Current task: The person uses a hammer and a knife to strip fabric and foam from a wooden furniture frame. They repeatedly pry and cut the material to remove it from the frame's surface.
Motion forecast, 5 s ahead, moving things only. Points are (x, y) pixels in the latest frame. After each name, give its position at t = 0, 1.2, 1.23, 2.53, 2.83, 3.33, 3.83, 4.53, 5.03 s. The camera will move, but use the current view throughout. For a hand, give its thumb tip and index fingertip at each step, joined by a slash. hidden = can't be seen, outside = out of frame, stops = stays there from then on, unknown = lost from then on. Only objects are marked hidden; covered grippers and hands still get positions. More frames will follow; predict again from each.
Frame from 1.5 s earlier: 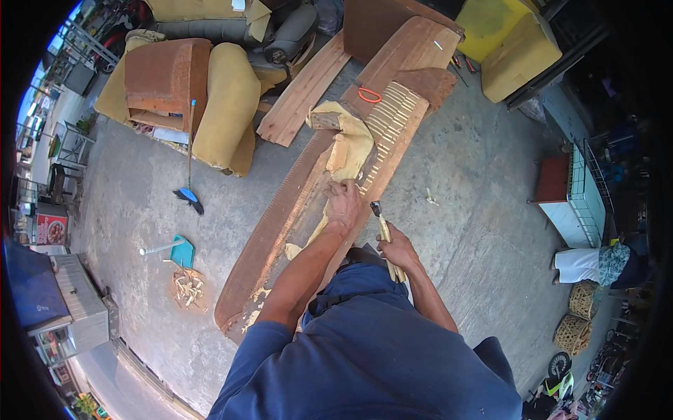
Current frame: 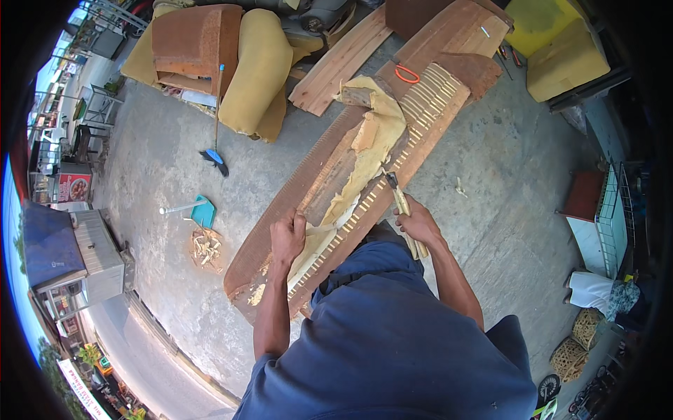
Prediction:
long yellow-handled pincers: (404, 211) (396, 214) (395, 214) (380, 227) (398, 235) (381, 239) (410, 208) (438, 163) (428, 116)
torn yellow foam sheet: (368, 152) (369, 156) (369, 155) (356, 165) (364, 157) (346, 164) (368, 142) (378, 119) (387, 109)
left hand: (296, 213)/(294, 224) (339, 228)/(332, 224) (338, 228)/(331, 224) (351, 224)/(342, 208) (347, 214)/(344, 208) (327, 208)/(307, 186) (358, 178)/(343, 171) (337, 153)/(324, 139) (376, 158)/(372, 141)
right hand: (402, 216)/(396, 195) (397, 219)/(390, 194) (396, 218)/(389, 193) (386, 231)/(378, 205) (400, 241)/(398, 216) (388, 244)/(379, 219) (412, 217)/(411, 190) (432, 172)/(434, 152) (405, 87)/(412, 73)

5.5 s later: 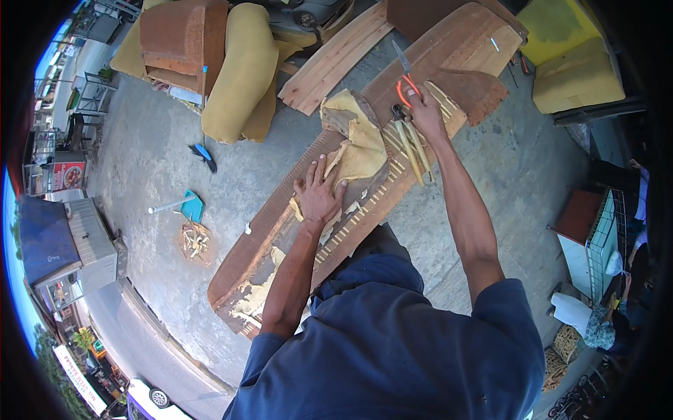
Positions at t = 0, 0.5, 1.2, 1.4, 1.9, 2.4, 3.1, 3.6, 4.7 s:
orange-handled scissors: (406, 80) (410, 199) (376, 195) (349, 215) (322, 244) (437, 156) (349, 221) (359, 252) (423, 249)
torn yellow foam sheet: (355, 147) (320, 153) (108, 279) (154, 294) (225, 356) (225, 356) (225, 356) hidden hidden
brown fabric strip with grey backing: (342, 210) (336, 195) (332, 218) (322, 223) (328, 215) (343, 176) (343, 176) (343, 176) (339, 165)
left hand: (343, 183)/(336, 165) (255, 140)/(263, 143) (68, 236)/(75, 235) (127, 260)/(116, 249) (202, 225)/(197, 217) (335, 246)/(333, 224) (181, 336)/(182, 335) (261, 292)/(244, 279) (278, 203)/(262, 188)
right hand: (408, 91)/(405, 92) (414, 198)/(405, 189) (372, 200)/(372, 184) (344, 227)/(343, 200) (332, 245)/(327, 238) (430, 155)/(431, 155) (352, 223)/(355, 217) (356, 249)/(361, 242) (408, 250)/(407, 243)

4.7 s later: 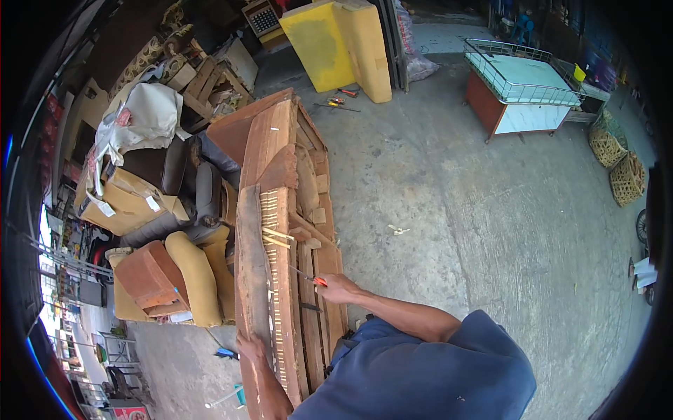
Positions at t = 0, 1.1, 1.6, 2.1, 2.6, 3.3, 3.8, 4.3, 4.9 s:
orange-handled scissors: (312, 279) (303, 296) (294, 297) (295, 298) (296, 297) (287, 295) (301, 299) (305, 298) (296, 284)
brown fabric strip with grey backing: (253, 283) (269, 292) (266, 288) (266, 289) (268, 287) stops
left hand: (251, 333)/(237, 331) (256, 298)/(255, 303) (256, 300)/(254, 305) (256, 302)/(255, 306) (258, 304)/(257, 310) (257, 302)/(258, 308) (258, 302)/(259, 308) (259, 300)/(259, 304) (259, 298)/(259, 301)
right hand: (316, 290)/(320, 287) (301, 300)/(309, 304) (295, 297)/(306, 304) (295, 300)/(304, 304) (295, 298)/(304, 304) (288, 294)/(294, 297) (303, 307)/(307, 303) (314, 308)/(312, 301) (295, 284)/(303, 289)

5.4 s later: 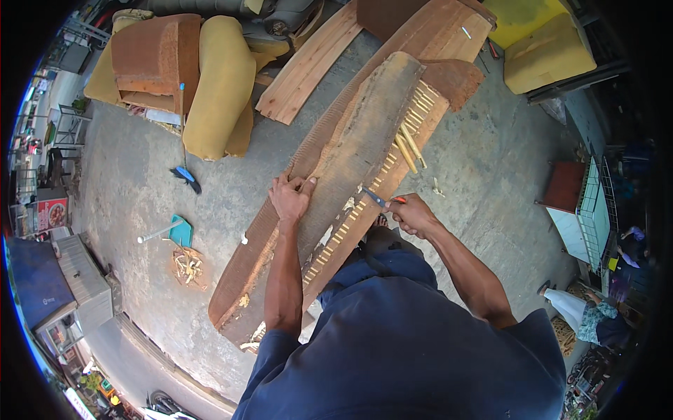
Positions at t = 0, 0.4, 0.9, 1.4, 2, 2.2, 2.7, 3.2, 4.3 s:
orange-handled scissors: (387, 204) (386, 204) (381, 219) (371, 225) (371, 226) (368, 224) (370, 226) (370, 224) (369, 230)
right hand: (387, 205)/(389, 214) (388, 210)/(390, 209) (383, 226)/(387, 226) (373, 228)/(374, 235) (373, 224)/(372, 232) (370, 223)/(372, 230) (371, 234)/(376, 229) (372, 227)/(376, 235) (371, 238)/(376, 236)

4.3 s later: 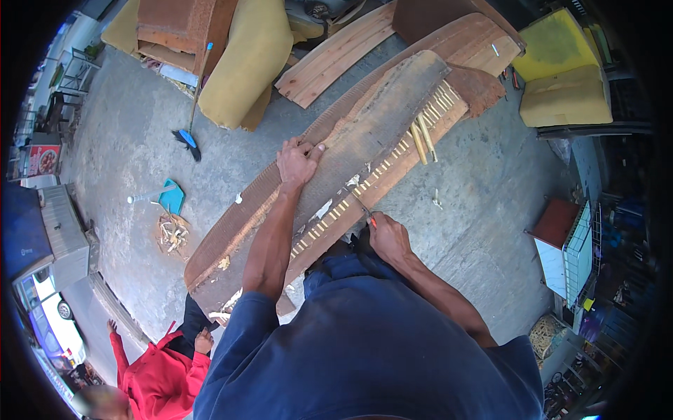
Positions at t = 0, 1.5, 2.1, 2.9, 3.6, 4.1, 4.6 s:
long yellow-handled pincers: (422, 135) (422, 135) (422, 135) (422, 135) (422, 135) (442, 149) (394, 196)
orange-handled scissors: (369, 215) (365, 214) (362, 216) (369, 203) (289, 203) (297, 179) (311, 177)
left hand: (323, 149)/(314, 149) (326, 144)/(318, 142) (323, 143)/(314, 143) (323, 146)/(314, 144) (299, 184)/(304, 188) (323, 168)/(302, 161) (330, 164)/(320, 161)
right hand: (369, 223)/(375, 222) (363, 223)/(366, 222) (362, 222)/(365, 221) (375, 218)/(378, 214) (372, 186)/(384, 157) (442, 178)/(447, 176) (400, 213)/(408, 207)

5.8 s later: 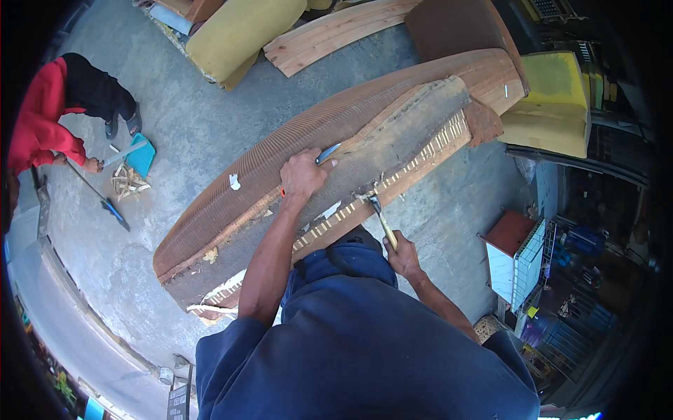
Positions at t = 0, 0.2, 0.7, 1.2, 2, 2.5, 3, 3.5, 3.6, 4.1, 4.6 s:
long yellow-handled pincers: (387, 229) (405, 240) (412, 200) (409, 200) (395, 230) (389, 220) (386, 210) (382, 227) (393, 235) (382, 223) (382, 217)
right hand: (387, 242)/(391, 239) (400, 257)/(400, 247) (416, 215)/(411, 197) (407, 209)/(419, 213) (390, 240)/(391, 239) (394, 234)/(393, 217) (395, 220)/(398, 219) (382, 236)/(389, 232) (388, 246)/(393, 239) (393, 235)/(390, 222) (390, 225)/(389, 219)

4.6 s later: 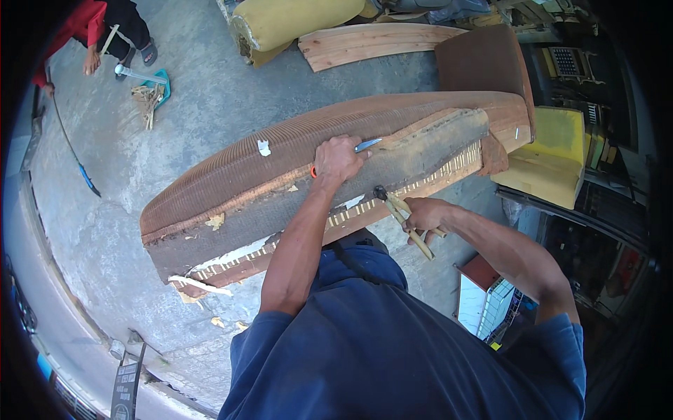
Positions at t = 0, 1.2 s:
long yellow-handled pincers: (404, 216) (395, 257)
orange-handled scissors: (345, 154) (329, 209)
left hand: (371, 155)/(358, 145) (350, 211)/(346, 201)
right hand: (407, 226)/(405, 221) (391, 264)/(391, 254)

